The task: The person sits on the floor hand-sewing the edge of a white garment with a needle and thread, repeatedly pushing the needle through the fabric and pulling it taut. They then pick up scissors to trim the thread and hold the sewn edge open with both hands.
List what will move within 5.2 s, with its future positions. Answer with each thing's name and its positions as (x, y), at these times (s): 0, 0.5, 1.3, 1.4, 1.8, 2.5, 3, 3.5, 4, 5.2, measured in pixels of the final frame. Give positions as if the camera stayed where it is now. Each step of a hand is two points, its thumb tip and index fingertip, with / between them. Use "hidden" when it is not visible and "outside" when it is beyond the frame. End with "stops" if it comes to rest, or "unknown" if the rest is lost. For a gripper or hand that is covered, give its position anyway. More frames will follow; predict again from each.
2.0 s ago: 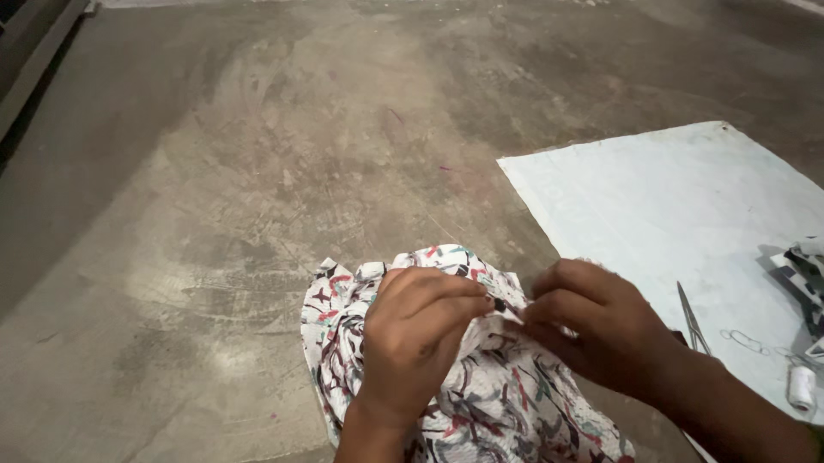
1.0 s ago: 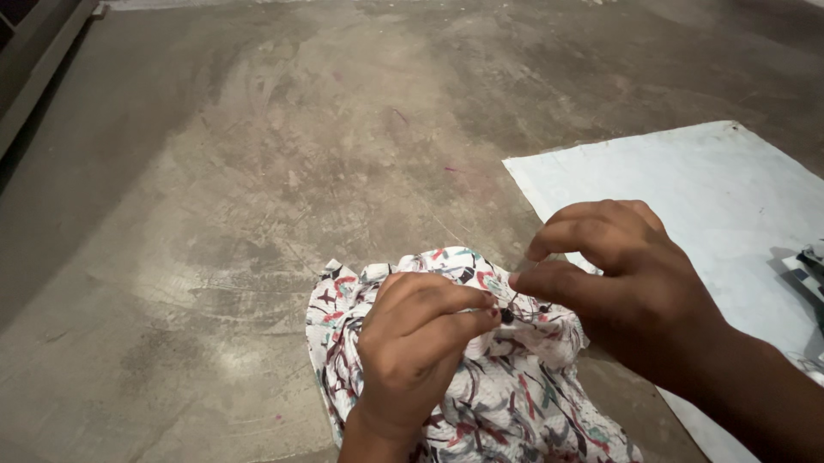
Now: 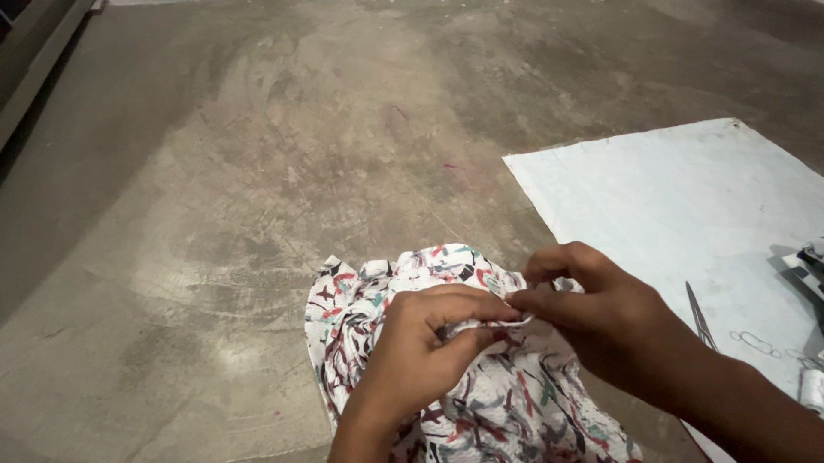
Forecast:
sewing needle with thread: hidden hidden hidden hidden hidden (582, 195) (574, 195) (565, 195) (497, 283) (508, 285)
left hand: (492, 336)/(510, 313) (502, 301)/(513, 294) (492, 286)/(500, 286) (482, 281)/(490, 283) (466, 276)/(471, 282) (463, 276)/(464, 279) (464, 274)/(461, 278) (464, 270)/(459, 274) (470, 273)/(465, 276) (471, 275)/(475, 276)
right hand: (533, 316)/(512, 293) (530, 301)/(526, 295) (520, 305)/(490, 239) (525, 298)/(495, 236) (486, 295)/(480, 280) (588, 188)/(575, 192) (493, 314)/(496, 286) (574, 174)/(559, 201) (501, 293)/(507, 287) (532, 294)/(518, 279)

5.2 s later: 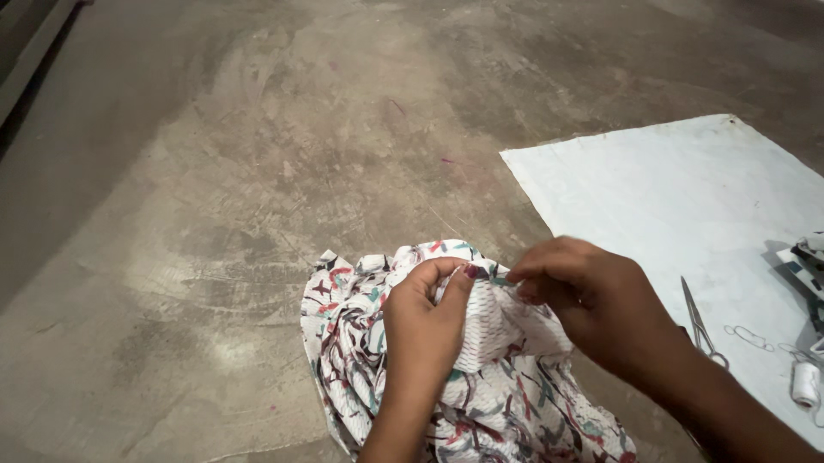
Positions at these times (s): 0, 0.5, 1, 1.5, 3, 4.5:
white patterned garment: (474, 360) (472, 362) (472, 363) (477, 364) (503, 360) (499, 365)
left hand: (468, 270)/(472, 272) (473, 276)/(477, 268) (471, 274)/(471, 268) (471, 272)/(460, 261) (504, 283)/(495, 263) (496, 293)/(501, 279)
right hand: (529, 289)/(515, 274) (525, 293)/(519, 276) (523, 291)/(518, 278) (512, 305)/(504, 287) (530, 308)/(522, 288) (528, 310)/(522, 301)

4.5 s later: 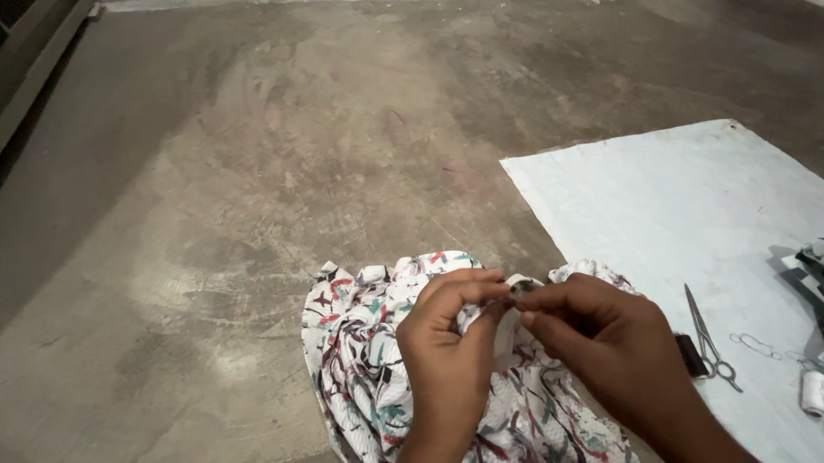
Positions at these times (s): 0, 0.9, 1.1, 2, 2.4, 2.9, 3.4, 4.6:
white patterned garment: (502, 376) (493, 372) (495, 373) (507, 372) (510, 371) (495, 373) (508, 390) (523, 367)
left hand: (498, 303)/(503, 289) (481, 297)/(481, 269) (483, 303)/(485, 268) (497, 306)/(501, 294) (503, 310)/(510, 299) (495, 305)/(511, 303) (529, 321)/(532, 296) (556, 167)/(543, 144)
right hand: (531, 320)/(525, 311) (518, 319)/(516, 260) (522, 328)/(502, 272) (529, 317)/(522, 284) (530, 311)/(527, 279) (529, 329)/(520, 291) (539, 327)/(540, 280) (535, 176)/(522, 151)

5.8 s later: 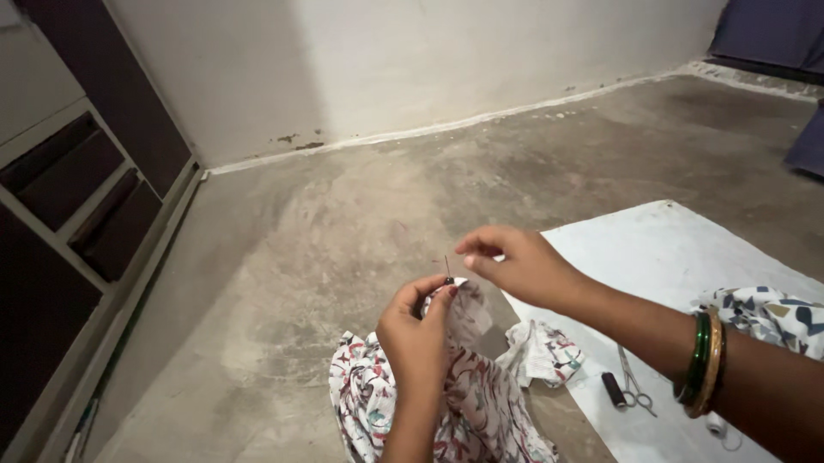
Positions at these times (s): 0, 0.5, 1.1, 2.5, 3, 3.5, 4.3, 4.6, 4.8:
white patterned garment: (463, 383) (465, 390) (467, 390) (472, 384) (484, 387) (471, 384) stops
sewing needle with thread: (447, 266) (455, 275) (459, 274) (454, 271) (458, 284) (454, 283) (470, 248) (476, 235) (498, 185)
left hand: (447, 288)/(444, 278) (452, 296)/(450, 282) (465, 297)/(456, 279) (444, 279)/(445, 275) (450, 287)/(452, 297) (446, 287)/(433, 288) (456, 302)/(438, 297) (447, 295)/(430, 288) (451, 299)/(436, 293)
right hand: (468, 261)/(459, 249) (462, 261)/(463, 264) (464, 267)/(461, 263) (463, 269)/(465, 262) (472, 269)/(474, 267) (466, 275)/(468, 271) (467, 284)/(469, 281) (477, 223)/(476, 220) (501, 175)/(497, 180)

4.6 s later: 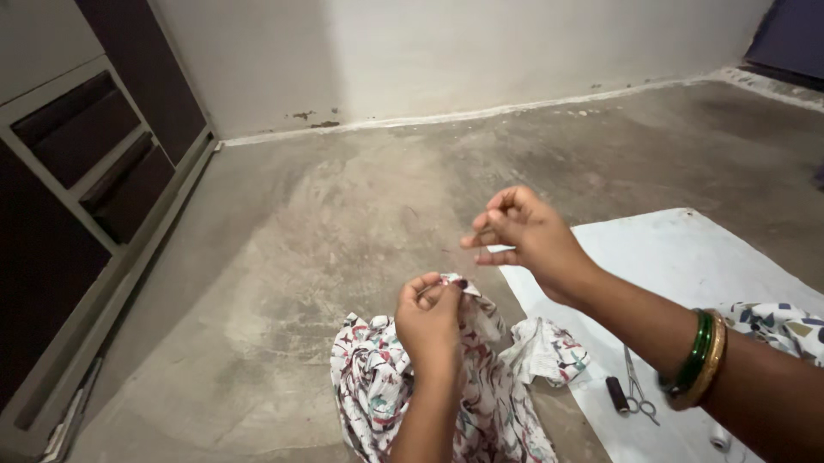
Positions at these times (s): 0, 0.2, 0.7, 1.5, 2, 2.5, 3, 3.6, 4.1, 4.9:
sewing needle with thread: (491, 225) (518, 175) (536, 140) (490, 221) (465, 266) (473, 214) (478, 252) hidden hidden (474, 270)
right hand: (493, 213)/(492, 210) (522, 166)/(518, 170) (537, 141)/(532, 134) (488, 272)/(486, 272) (481, 293)/(478, 288) (490, 210)/(485, 225) (487, 248)/(488, 258) (526, 212)/(517, 205) (495, 261)/(474, 236) (501, 259)/(481, 260)

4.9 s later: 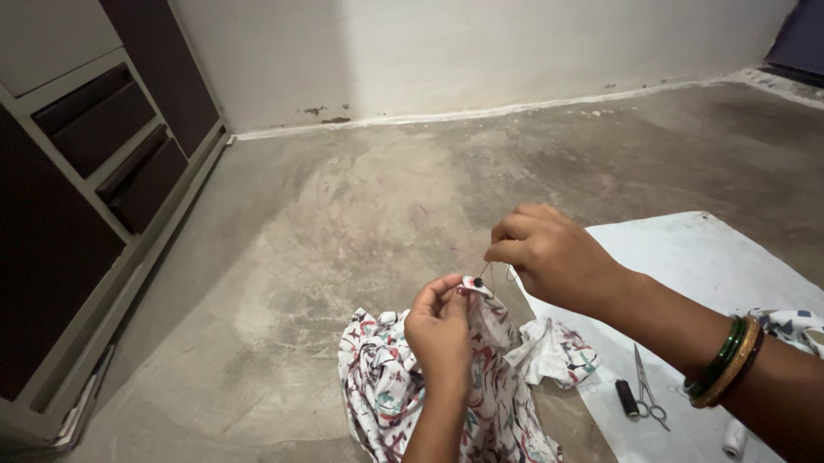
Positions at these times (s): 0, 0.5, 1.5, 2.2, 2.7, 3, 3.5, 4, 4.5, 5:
white patterned garment: (482, 376) (481, 376) (475, 377) (479, 376) (483, 377) (489, 377) (469, 374) (475, 368) (460, 340) (471, 363)
sewing needle with thread: (484, 269) hidden hidden (496, 303) (503, 304) (508, 306) (554, 261) (535, 257) (554, 228) (541, 262)
left hand: (463, 288)/(461, 277) (457, 295)/(451, 283) (474, 297)/(481, 300) (472, 293)/(466, 281) (478, 304)/(480, 295) (484, 307)/(486, 298) (454, 297)/(451, 283) (448, 301)/(450, 280) (427, 223)/(428, 220) (480, 298)/(476, 282)
right hand: (512, 258)/(492, 258) (490, 301)/(472, 282) (495, 299)/(496, 296) (504, 300)/(499, 299) (508, 307)/(503, 303) (512, 310)/(507, 305) (528, 279)/(514, 265) (504, 279)/(498, 277) (519, 251)/(519, 244) (512, 289)/(509, 274)

